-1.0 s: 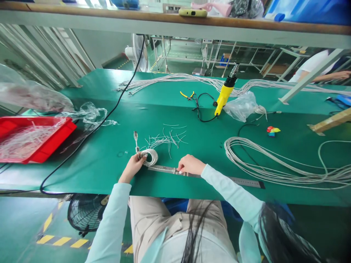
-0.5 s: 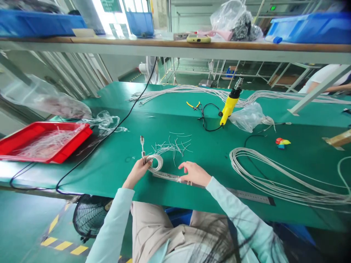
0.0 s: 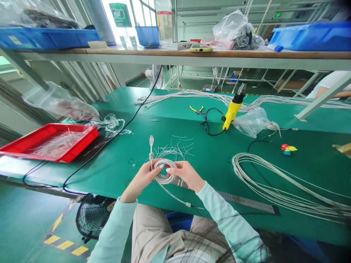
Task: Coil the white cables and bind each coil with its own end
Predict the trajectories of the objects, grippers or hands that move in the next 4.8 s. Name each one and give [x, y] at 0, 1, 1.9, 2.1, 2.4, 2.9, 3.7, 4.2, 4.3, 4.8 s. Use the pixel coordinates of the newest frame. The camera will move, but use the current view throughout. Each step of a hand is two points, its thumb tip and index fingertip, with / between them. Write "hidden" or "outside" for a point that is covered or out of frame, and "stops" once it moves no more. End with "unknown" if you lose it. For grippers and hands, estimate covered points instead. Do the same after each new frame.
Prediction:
small coiled white cable with plug: [164, 172] [159, 162] [159, 168] [159, 168] [159, 167] [160, 167] [159, 167] [161, 162] [161, 162] [163, 167]
left hand: [164, 165]/[168, 161] [159, 171]/[159, 171] [157, 177]/[161, 172] [157, 178]/[161, 174] [158, 177]/[160, 174] [158, 176]/[161, 172] [158, 177]/[160, 173] [161, 164]/[161, 164] [160, 161]/[162, 162] [162, 165]/[162, 169]
right hand: [165, 170]/[165, 171] [181, 168]/[180, 162] [185, 174]/[184, 174] [187, 175]/[188, 176] [188, 178]/[191, 181] [188, 177]/[189, 178] [170, 180]/[171, 177] [165, 161]/[164, 161] [163, 158]/[163, 160] [162, 161]/[162, 162]

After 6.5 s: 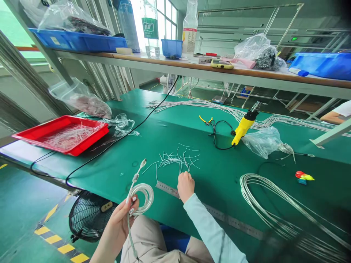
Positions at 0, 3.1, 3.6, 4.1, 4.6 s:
small coiled white cable with plug: [141, 199] [159, 190] stops
white twist tie: [182, 169] [173, 194] [174, 191] [176, 196] [177, 197]
right hand: [177, 177]/[179, 178] [171, 199]/[164, 203] [173, 195]/[168, 199] [186, 195]/[186, 197] [178, 203]/[166, 190]

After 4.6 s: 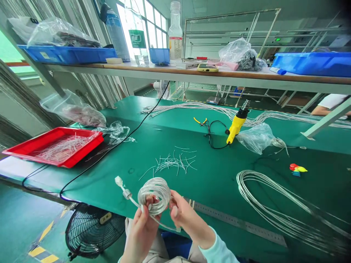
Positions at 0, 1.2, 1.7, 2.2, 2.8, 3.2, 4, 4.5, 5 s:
small coiled white cable with plug: [154, 197] [158, 201] [159, 202] [162, 204] [166, 204] [166, 208] [168, 212] [168, 210] [167, 213]
white twist tie: [172, 200] [180, 197] [190, 193] [181, 207] [162, 211] [173, 203] [172, 200] [174, 199] [172, 197]
left hand: [144, 204]/[150, 198] [156, 188]/[159, 183] [158, 189]/[159, 185] [160, 191]/[161, 187] [162, 195]/[165, 190] [164, 200]/[169, 192] [173, 207]/[169, 194] [173, 207]/[173, 199] [173, 211]/[173, 199]
right hand: [171, 206]/[161, 195] [180, 188]/[176, 186] [186, 185]/[182, 182] [183, 193]/[180, 196] [162, 236]/[160, 233] [169, 216]/[163, 214] [173, 195]/[169, 197] [176, 201]/[173, 191] [176, 197]/[173, 202]

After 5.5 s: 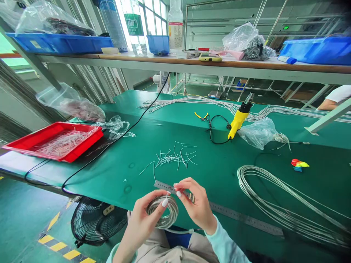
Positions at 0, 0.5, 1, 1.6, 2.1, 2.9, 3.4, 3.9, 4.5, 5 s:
small coiled white cable with plug: [163, 212] [164, 219] [166, 211] [167, 207] [168, 211] [171, 210] [170, 216] [173, 207] [173, 209] [168, 220]
white twist tie: [172, 192] [170, 202] [173, 202] [175, 196] [174, 200] [176, 202] stops
left hand: [168, 199]/[170, 197] [173, 205]/[175, 203] [169, 205]/[172, 203] [168, 204]/[175, 203] [171, 209]/[174, 205] [170, 208]/[174, 204] [169, 221]/[174, 212] [169, 206]/[175, 200] [171, 211]/[176, 201] [174, 225]/[179, 210]
right hand: [178, 192]/[173, 191] [173, 201]/[173, 203] [175, 198]/[174, 206] [176, 197]/[176, 209] [175, 208]/[174, 205] [173, 204]/[175, 213] [177, 213]/[181, 220] [175, 201]/[174, 214] [177, 203]/[178, 217] [178, 215]/[184, 223]

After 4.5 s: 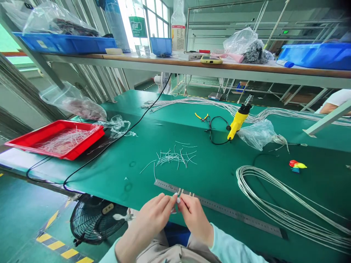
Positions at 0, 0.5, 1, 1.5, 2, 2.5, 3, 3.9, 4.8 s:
small coiled white cable with plug: [174, 206] [169, 216] [172, 210] [174, 211] [170, 211] [173, 215] [169, 205] [178, 207] [172, 202]
white twist tie: [178, 196] [177, 198] [177, 200] [180, 199] [176, 198] [180, 205] [167, 197] hidden hidden
left hand: [172, 208]/[177, 198] [174, 221]/[179, 207] [171, 211]/[179, 198] [174, 215]/[179, 201] [177, 215]/[174, 196] [183, 219]/[177, 207] [169, 194]/[167, 188] [177, 189]/[181, 192] [165, 191]/[171, 182]
right hand: [178, 200]/[178, 214] [178, 212]/[184, 220] [177, 204]/[179, 217] [179, 203]/[182, 219] [184, 206]/[176, 198] [184, 199]/[187, 203] [167, 227]/[170, 204] [190, 220]/[180, 210] [182, 215]/[183, 201]

